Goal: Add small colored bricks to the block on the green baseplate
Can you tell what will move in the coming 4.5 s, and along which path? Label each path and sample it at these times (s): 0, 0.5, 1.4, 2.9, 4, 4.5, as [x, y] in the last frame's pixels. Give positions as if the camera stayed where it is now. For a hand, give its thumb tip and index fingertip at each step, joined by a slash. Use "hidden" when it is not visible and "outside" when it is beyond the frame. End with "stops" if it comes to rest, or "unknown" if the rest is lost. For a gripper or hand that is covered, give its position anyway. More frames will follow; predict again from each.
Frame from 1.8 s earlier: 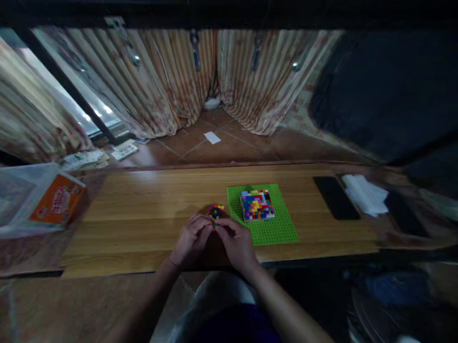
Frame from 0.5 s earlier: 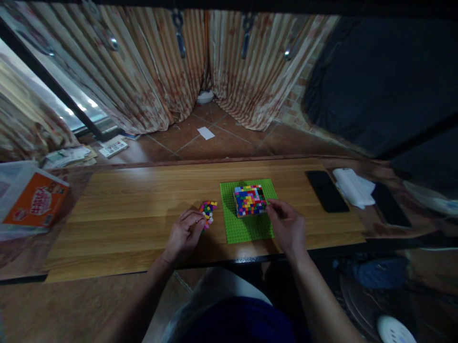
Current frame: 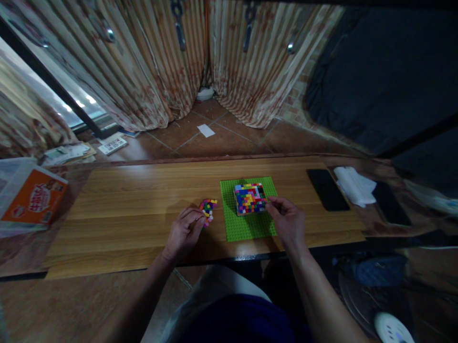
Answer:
small red brick: hidden hidden [247, 239] [264, 201] hidden hidden
left hand: [205, 219]/[208, 222] [204, 222]/[208, 223] [244, 237]/[247, 248] [217, 215]/[220, 207] [211, 222]/[219, 204] [214, 219]/[220, 208]
right hand: [267, 204]/[267, 200] [267, 213]/[263, 208] [253, 242]/[247, 239] [267, 205]/[268, 202] [222, 219]/[217, 221] [254, 227]/[252, 225]

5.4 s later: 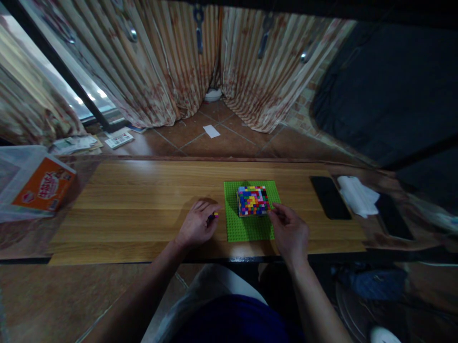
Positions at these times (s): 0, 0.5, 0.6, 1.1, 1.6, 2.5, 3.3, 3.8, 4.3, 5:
small magenta brick: hidden hidden hidden hidden hidden [243, 223] [268, 212] [265, 213] hidden hidden
left hand: [217, 218]/[223, 210] [216, 218]/[223, 210] [216, 217]/[223, 210] [217, 216]/[221, 210] [216, 215]/[220, 209] [217, 225]/[222, 218] [218, 220]/[219, 223] [218, 220]/[219, 222] [217, 221]/[219, 223] [216, 216]/[217, 216]
right hand: [270, 211]/[272, 205] [270, 211]/[271, 204] [270, 211]/[271, 204] [253, 229]/[248, 222] [222, 218]/[213, 212] [248, 225]/[244, 223] [271, 216]/[269, 214] [269, 213]/[264, 211] [266, 209]/[269, 206] [262, 222]/[261, 217]

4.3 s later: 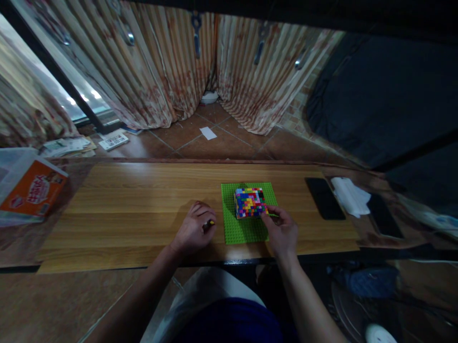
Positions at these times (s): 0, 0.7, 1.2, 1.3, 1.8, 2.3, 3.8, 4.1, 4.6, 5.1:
small orange-yellow brick: hidden hidden [207, 211] [206, 211] [208, 213] [250, 220] [263, 213] [262, 213] hidden hidden
left hand: [215, 224]/[217, 225] [213, 218]/[215, 219] [206, 214]/[210, 208] [205, 214]/[209, 206] [205, 215]/[210, 204] [208, 216]/[214, 211] [206, 214]/[211, 210] [202, 212]/[207, 209] [202, 211]/[209, 205] [203, 212]/[211, 207]
right hand: [263, 211]/[266, 208] [260, 224]/[259, 219] [217, 219]/[208, 212] [213, 218]/[206, 211] [211, 214]/[204, 213] [252, 224]/[248, 220] [262, 212]/[265, 205] [262, 215]/[268, 208] [218, 229]/[210, 226] [215, 225]/[206, 220]

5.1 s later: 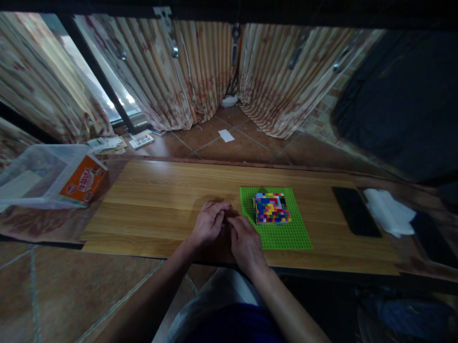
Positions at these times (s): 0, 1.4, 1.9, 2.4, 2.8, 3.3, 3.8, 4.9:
small purple brick: hidden hidden hidden hidden hidden hidden [236, 221] [256, 229]
right hand: [234, 227]/[225, 221] [282, 221]/[279, 216] [281, 221]/[281, 214] [276, 230]/[269, 223] [229, 226]/[220, 223] [235, 224]/[228, 220] [239, 221]/[233, 219] [256, 233]/[254, 229]

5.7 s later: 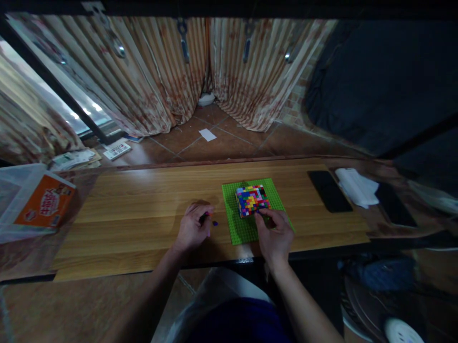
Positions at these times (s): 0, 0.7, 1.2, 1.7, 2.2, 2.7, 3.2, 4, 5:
small dark blue brick: [215, 223] [215, 223] [215, 223] [214, 224] [230, 226] [255, 212] [253, 211] [256, 207] hidden
left hand: [209, 216]/[214, 213] [209, 215]/[215, 214] [208, 215]/[213, 212] [205, 212]/[208, 208] [205, 212]/[208, 208] [205, 213]/[209, 209] [206, 212]/[209, 208] [206, 212]/[209, 208] [205, 213]/[206, 204]
right hand: [260, 214]/[259, 212] [265, 211]/[265, 212] [262, 207]/[264, 210] [218, 227]/[211, 223] [233, 229]/[228, 226] [260, 217]/[257, 211] [258, 213]/[257, 209] [262, 208]/[264, 204] [229, 218]/[221, 209]

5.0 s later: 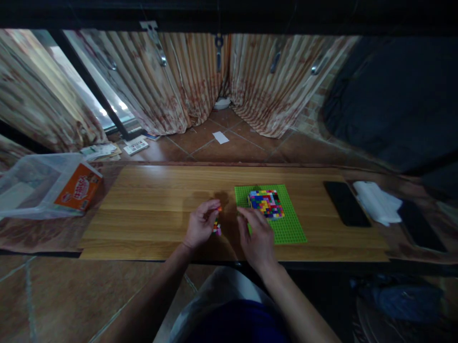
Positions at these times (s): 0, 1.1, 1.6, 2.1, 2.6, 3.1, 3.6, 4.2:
small red brick: [220, 208] [225, 205] [261, 221] [264, 213] [266, 212] [266, 212] [267, 213] hidden
left hand: [218, 211]/[220, 202] [219, 212]/[221, 205] [220, 211]/[223, 209] [220, 211]/[222, 210] [221, 211]/[223, 211] [221, 211]/[223, 211] [221, 212]/[223, 211] [248, 220]/[250, 221]
right hand: [242, 218]/[235, 209] [232, 215]/[224, 206] [264, 229]/[260, 223] [268, 218]/[266, 215] [271, 217]/[266, 214] [271, 218]/[266, 214] [272, 221]/[265, 215] [314, 231]/[309, 226]

